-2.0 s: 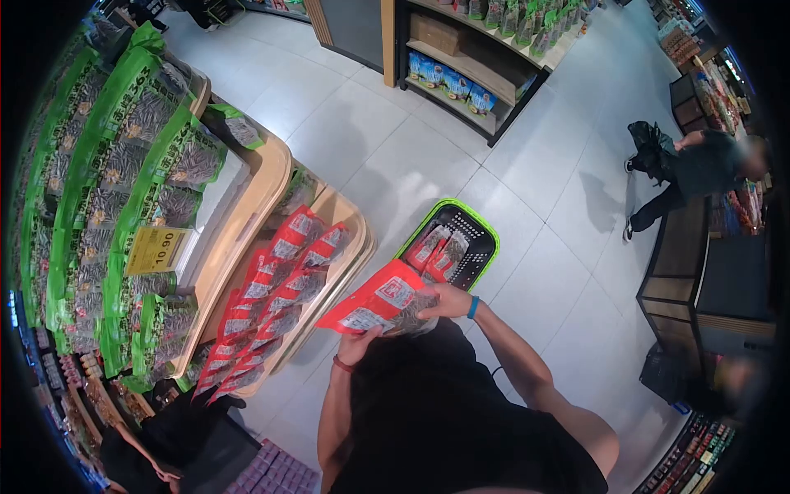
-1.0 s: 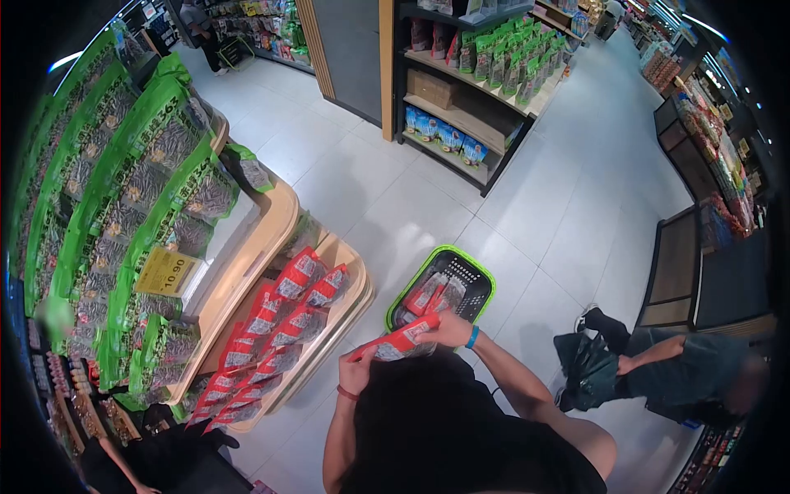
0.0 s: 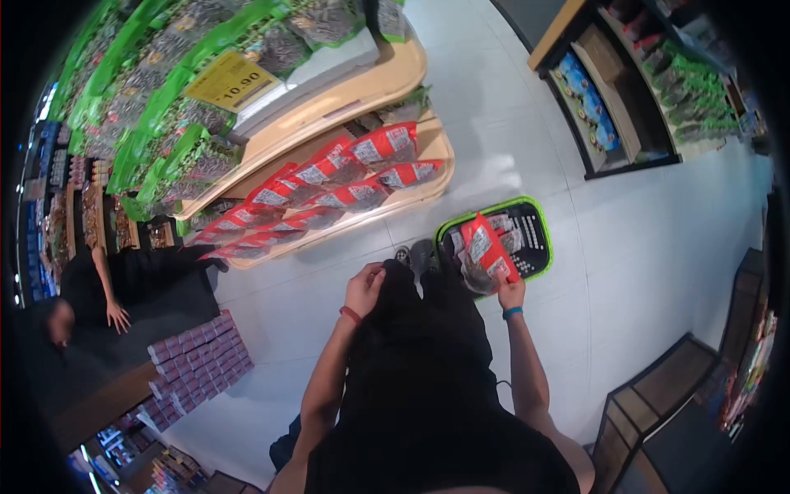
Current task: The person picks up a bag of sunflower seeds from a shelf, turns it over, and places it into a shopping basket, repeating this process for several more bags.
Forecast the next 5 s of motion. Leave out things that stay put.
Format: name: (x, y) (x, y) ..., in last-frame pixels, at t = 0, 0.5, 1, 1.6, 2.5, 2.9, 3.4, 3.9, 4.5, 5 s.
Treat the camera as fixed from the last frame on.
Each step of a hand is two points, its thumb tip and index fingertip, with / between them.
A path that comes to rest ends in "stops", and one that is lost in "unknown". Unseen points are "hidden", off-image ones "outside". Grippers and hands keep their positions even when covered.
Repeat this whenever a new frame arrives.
red bag of sunflower seeds: (485, 253) (488, 254) (479, 246) (485, 237) stops
red bag of sunflower seeds: (409, 174) (409, 174) (409, 174) (409, 174) (402, 180) (412, 172) (471, 259) (475, 243) (497, 257) (507, 290)
left hand: (382, 273)/(380, 265) (363, 315)/(362, 313) (365, 333)/(366, 332) (360, 323)/(363, 322) (349, 286)/(355, 285) (351, 268)/(357, 267) (427, 284)/(418, 243) (461, 281)/(466, 270) (456, 264)/(456, 265) (389, 279)/(393, 283)
right hand: (496, 270)/(497, 263) (496, 258)/(493, 265) (489, 252)/(490, 254) (471, 264)/(467, 266) (407, 178)/(403, 169) (425, 170)/(422, 163) (511, 257)/(504, 247) (521, 271)/(535, 250) (504, 278)/(500, 273) (515, 289)/(507, 295)

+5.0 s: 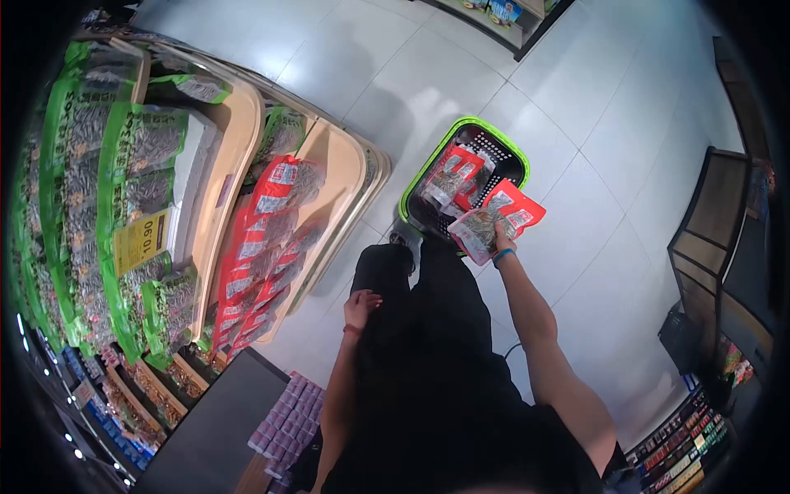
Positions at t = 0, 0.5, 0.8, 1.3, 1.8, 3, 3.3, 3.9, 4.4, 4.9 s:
red bag of sunflower seeds: (496, 221) (466, 202) (450, 189) (456, 183) (456, 183) (456, 183) (456, 183) (457, 175) stops
red bag of sunflower seeds: (296, 247) (296, 247) (296, 247) (296, 247) (305, 251) (482, 205) (483, 176) (485, 185) stops
left hand: (364, 292)/(371, 292) (388, 311)/(392, 314) (389, 316)/(393, 320) (371, 316)/(373, 318) (358, 319)/(360, 321) (379, 288)/(378, 287) (385, 285)/(384, 284) (393, 281)/(388, 284) stops
right hand: (498, 221)/(496, 229) (463, 198)/(471, 208) (454, 209)/(460, 219) (405, 221)/(405, 224) (299, 246)/(288, 226) (480, 200)/(488, 211) (467, 188)/(476, 193) (456, 187)/(466, 195) (466, 184)/(466, 184) (447, 192)/(454, 192)

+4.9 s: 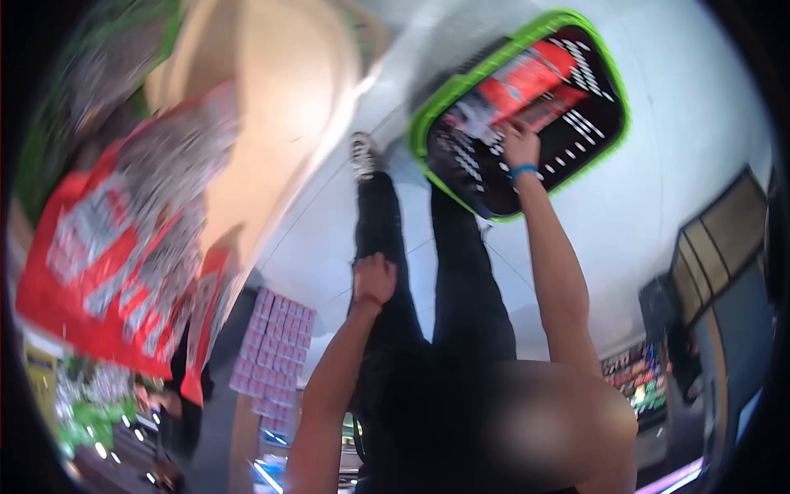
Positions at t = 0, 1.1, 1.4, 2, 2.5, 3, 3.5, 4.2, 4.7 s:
red bag of sunflower seeds: (210, 303) (203, 326) (218, 416) (323, 490) (266, 469) (529, 322) (500, 137) (473, 133) (474, 143)
left hand: (387, 262)/(381, 264) (276, 364)/(281, 360) (243, 463)/(212, 450) outside outside (320, 450)/(325, 433) (377, 353)/(380, 346) (403, 339)/(407, 337) (390, 343)/(394, 340)
right hand: (503, 122)/(510, 121) (198, 388)/(175, 382) outside outside outside (515, 408)/(546, 385) (525, 186)/(533, 173) (465, 143)/(464, 143) (484, 180)/(489, 180)

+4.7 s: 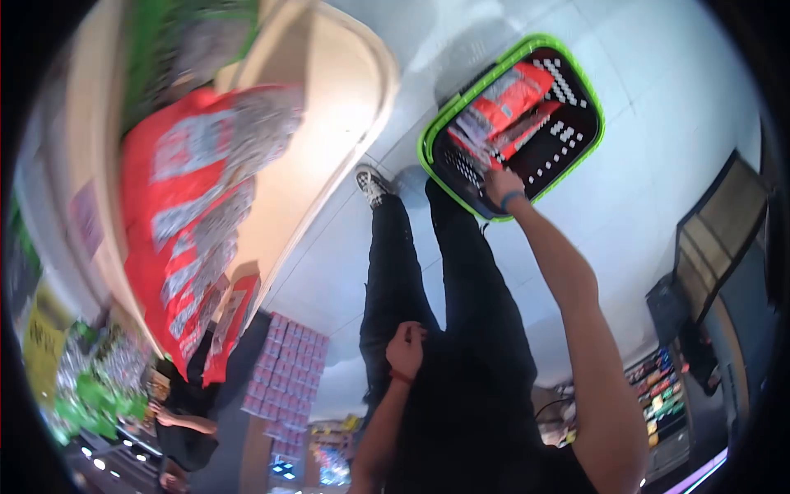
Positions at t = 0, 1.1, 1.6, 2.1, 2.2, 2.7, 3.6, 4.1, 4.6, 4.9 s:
red bag of sunflower seeds: (235, 319) (229, 319) (226, 403) (227, 405) (234, 436) (250, 437) (317, 417) (410, 415) (512, 377) (599, 227)
left hand: (413, 326)/(417, 325) (216, 374)/(209, 362) (213, 463)/(206, 460) outside outside/(199, 489) outside outside outside outside/(433, 487) (440, 384)/(426, 360)
right hand: (486, 180)/(491, 182) (412, 280)/(418, 277) (246, 454)/(205, 437) outside/(236, 489) outside outside outside outside/(437, 481) (516, 462)/(524, 428) (610, 325)/(615, 293)

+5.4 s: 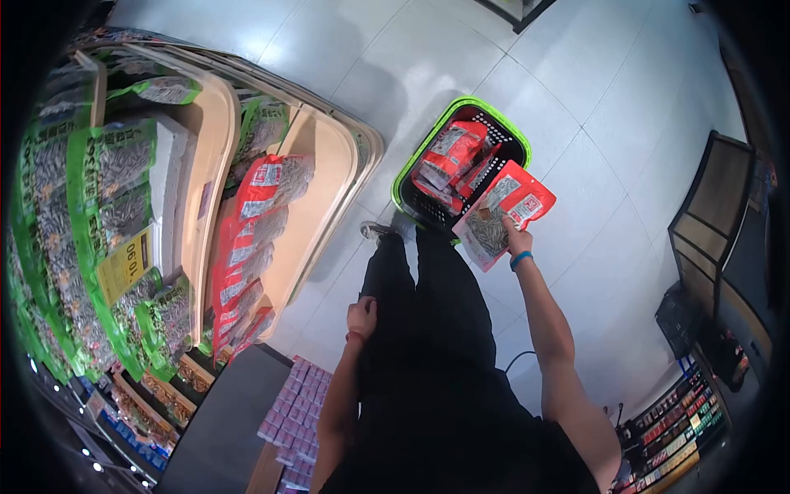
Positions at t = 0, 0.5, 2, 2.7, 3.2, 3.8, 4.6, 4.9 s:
red bag of sunflower seeds: (502, 215) (464, 174) (457, 165) stops
red bag of sunflower seeds: (252, 330) (252, 330) (252, 330) (252, 330) (252, 330) (254, 332) (238, 377) (225, 364)
left hand: (375, 302)/(375, 300) (396, 311)/(395, 312) unknown
right hand: (503, 217)/(507, 224) (465, 176)/(467, 181) (453, 189)/(445, 164) (448, 192)/(449, 181) (382, 283)/(388, 283) (332, 291)/(340, 283) (227, 410)/(219, 401) (212, 413)/(205, 406)

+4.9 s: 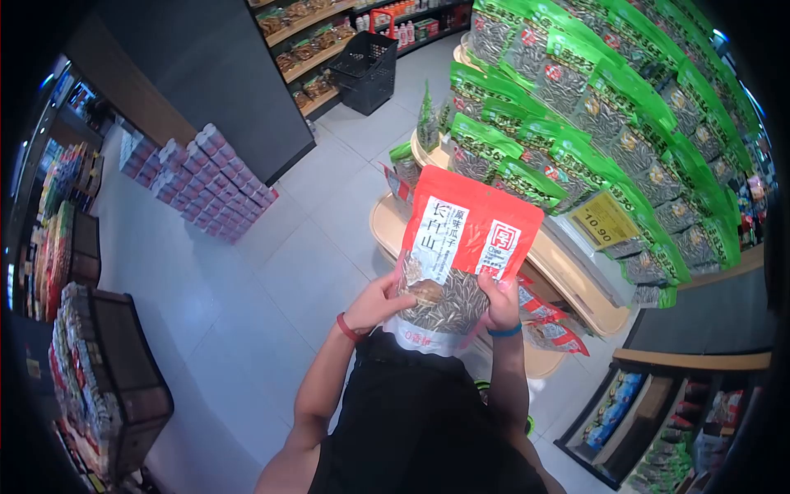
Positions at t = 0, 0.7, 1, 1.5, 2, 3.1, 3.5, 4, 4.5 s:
red bag of sunflower seeds: (459, 259) (431, 267) (433, 267) (435, 273) (412, 282) (500, 362) (515, 380) (506, 386) (476, 440)
left hand: (416, 297)/(418, 268) (427, 349)/(411, 304) (435, 349)/(408, 301) (423, 336)/(411, 299) (389, 280)/(433, 278) (498, 363)/(513, 351) (516, 393)/(531, 381) (519, 415)/(531, 402) (480, 459)/(490, 459)
right hand: (481, 276)/(480, 257) (454, 330)/(446, 299) (458, 331)/(452, 299) (469, 325)/(460, 298) (467, 315)/(490, 283) (540, 395)/(541, 386) (572, 424)/(573, 414) (523, 426)/(531, 423) (489, 449)/(487, 446)

